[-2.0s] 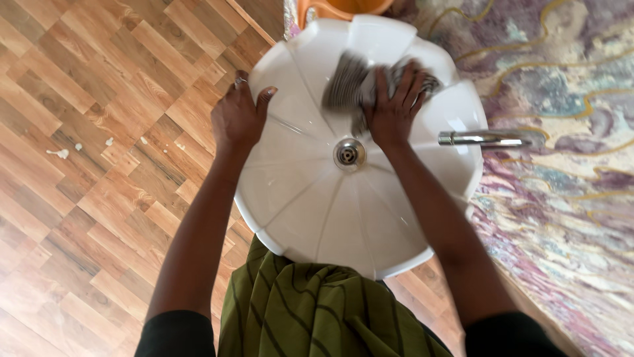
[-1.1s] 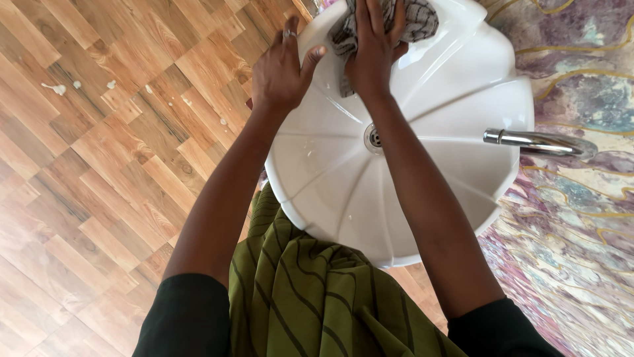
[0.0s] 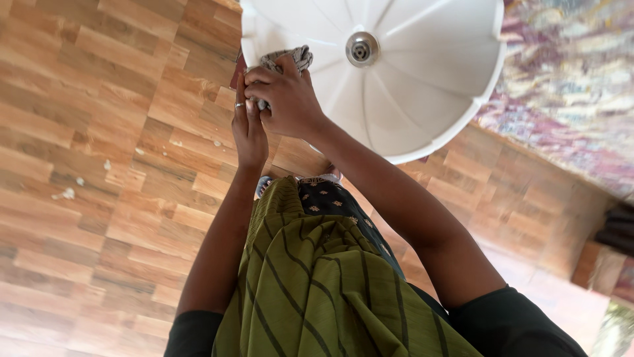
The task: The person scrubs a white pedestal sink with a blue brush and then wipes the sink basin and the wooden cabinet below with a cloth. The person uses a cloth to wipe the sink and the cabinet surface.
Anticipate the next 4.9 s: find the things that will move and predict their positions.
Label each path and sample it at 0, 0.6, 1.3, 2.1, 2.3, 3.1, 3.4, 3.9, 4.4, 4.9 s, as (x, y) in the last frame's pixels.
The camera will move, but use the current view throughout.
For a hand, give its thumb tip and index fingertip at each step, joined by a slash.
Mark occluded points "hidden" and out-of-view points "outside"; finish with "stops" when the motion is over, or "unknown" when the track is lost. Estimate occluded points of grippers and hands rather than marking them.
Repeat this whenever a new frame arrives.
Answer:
grey checked cloth: (282, 67) (404, 133) (493, 99) (388, 140) (416, 208) (353, 131) (328, 62) outside (416, 68) (360, 151)
left hand: (249, 99)/(244, 76) (362, 155)/(357, 130) (476, 135)/(467, 106) (379, 153)/(376, 132) (388, 190)/(379, 173) (289, 43)/(281, 51) (291, 32)/(292, 41) (291, 16)/(289, 35) (298, 17)/(296, 45) (306, 26)/outside
right hand: (265, 111)/(251, 98) (369, 166)/(364, 139) (474, 130)/(476, 112) (396, 162)/(383, 144) (420, 199)/(398, 180) (339, 143)/(335, 112) (311, 75)/(308, 34) outside (397, 68)/(430, 42) (359, 141)/(361, 135)

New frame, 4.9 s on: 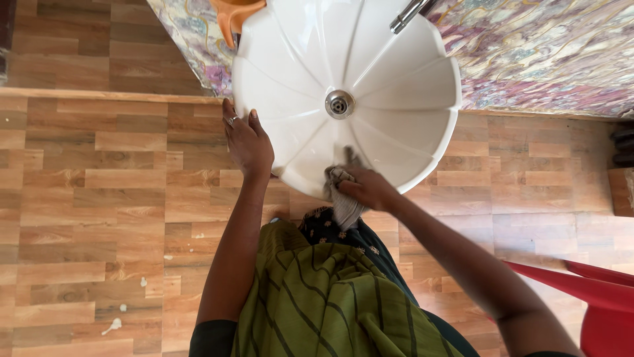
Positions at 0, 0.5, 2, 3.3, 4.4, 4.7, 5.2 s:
grey checked cloth: (344, 190) (350, 154) (343, 157) (291, 142) (297, 12) (323, 73) (345, 182)
left hand: (252, 112)/(223, 100) (250, 108)/(227, 94) (250, 99)/(236, 88) (285, 155)/(274, 154) (266, 96)/(242, 68) (270, 97)/(245, 70) (261, 106)/(234, 78)
right hand: (339, 183)/(340, 174) (387, 122)/(385, 96) (338, 186)/(340, 166) (301, 158)/(299, 128) (285, 33)/outside (303, 81)/(305, 56) (346, 186)/(336, 167)

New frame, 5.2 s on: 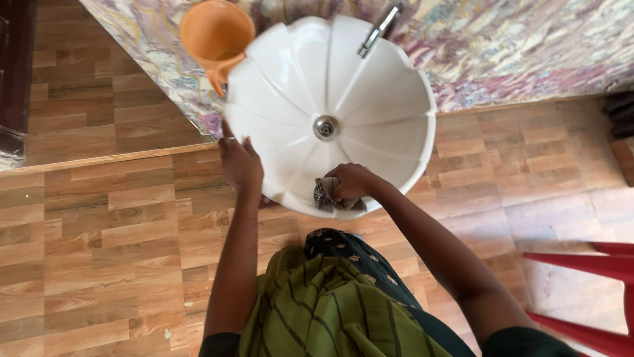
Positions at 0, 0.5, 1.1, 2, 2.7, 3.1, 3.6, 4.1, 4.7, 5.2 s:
grey checked cloth: (335, 194) (388, 258) (406, 247) (282, 253) (272, 164) (290, 164) (300, 162) (310, 162) (346, 230) (301, 159)
left hand: (247, 138)/(220, 119) (235, 154)/(213, 149) (290, 225)/(275, 222) (264, 262)/(252, 261) (284, 198)/(268, 148) (279, 227)/(283, 186) (276, 229)/(293, 179) (300, 214)/(306, 182) (327, 259)/(343, 246) (319, 201)/(302, 167)
right hand: (336, 198)/(325, 182) (404, 264)/(393, 228) (424, 251)/(409, 228) (320, 235)/(317, 231) (284, 206)/(285, 169) (288, 216)/(292, 175) (292, 236)/(301, 176) (314, 229)/(317, 179) (377, 250)/(360, 240) (320, 223)/(309, 168)

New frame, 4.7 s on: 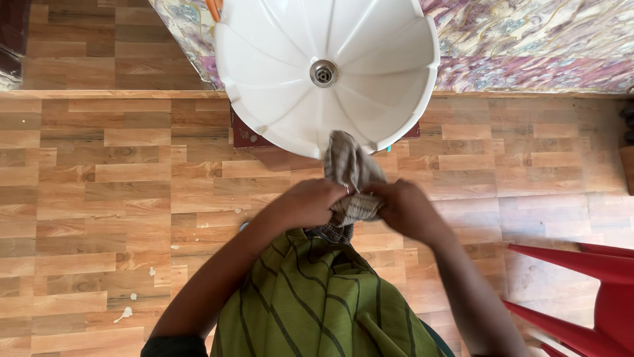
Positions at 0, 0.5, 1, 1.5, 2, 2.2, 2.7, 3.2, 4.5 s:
grey checked cloth: (351, 183) (313, 107) (306, 91) (311, 93) (318, 174) (306, 218) (290, 143) (310, 99) (318, 94)
left hand: (327, 211)/(346, 201) (326, 153)/(313, 115) (301, 159)/(307, 121) (306, 140)/(305, 129) (301, 199)/(304, 191) (295, 201)/(297, 178) (310, 189)/(298, 158) (316, 115)/(322, 88) (336, 116)/(332, 90)
right hand: (380, 207)/(364, 195) (324, 177)/(320, 118) (318, 164)/(314, 115) (324, 136)/(318, 111) (331, 203)/(321, 192) (329, 206)/(321, 185) (312, 169)/(303, 137) (309, 113)/(325, 83) (333, 106)/(333, 89)

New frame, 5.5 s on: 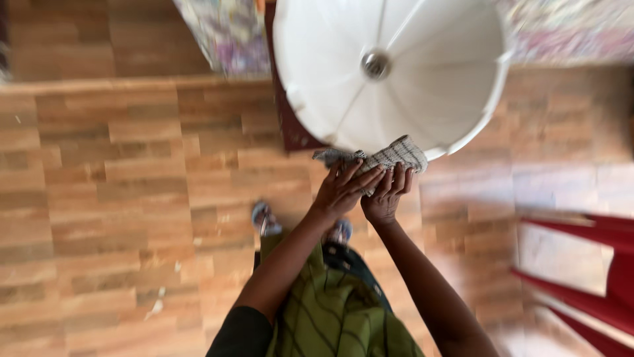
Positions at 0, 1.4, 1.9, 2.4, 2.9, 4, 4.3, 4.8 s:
grey checked cloth: (376, 160) (301, 128) (287, 122) (290, 154) (304, 140) (323, 138) (332, 131) (392, 108)
left hand: (361, 182)/(379, 174) (289, 105)/(291, 87) (284, 109)/(287, 93) (286, 165)/(284, 146) (293, 135)/(295, 132) (316, 134)/(313, 128) (320, 136)/(322, 127) (297, 148)/(286, 122)
right hand: (372, 179)/(388, 169) (297, 114)/(300, 98) (282, 119)/(293, 93) (283, 172)/(295, 146) (299, 149)/(317, 130) (319, 157)/(321, 135) (319, 132)/(337, 120) (397, 105)/(421, 101)

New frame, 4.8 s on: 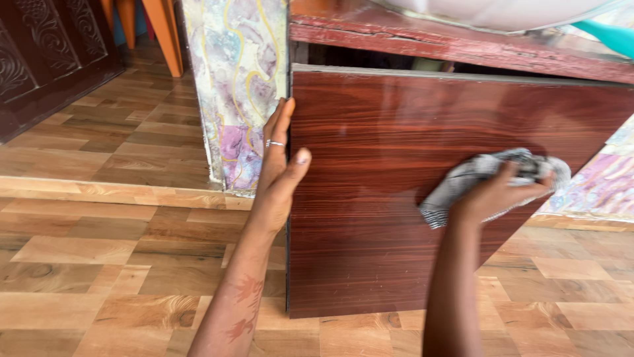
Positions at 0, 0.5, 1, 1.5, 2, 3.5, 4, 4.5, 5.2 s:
grey checked cloth: (490, 181) (321, 190) (526, 222) (310, 134) (581, 170) (460, 286) (269, 346) (450, 281) outside
left hand: (304, 152)/(289, 103) (257, 131)/(293, 121) (285, 136)/(284, 120) (258, 130)/(275, 111) (277, 136)/(282, 118) unknown
right hand: (511, 158)/(552, 164) (320, 212)/(305, 168) (534, 214)/(536, 210) (298, 168)/(288, 126) (550, 173)/(589, 157) (425, 271)/(435, 258) (275, 341)/(272, 326) (417, 287)/(441, 275) (414, 325)/(422, 318)

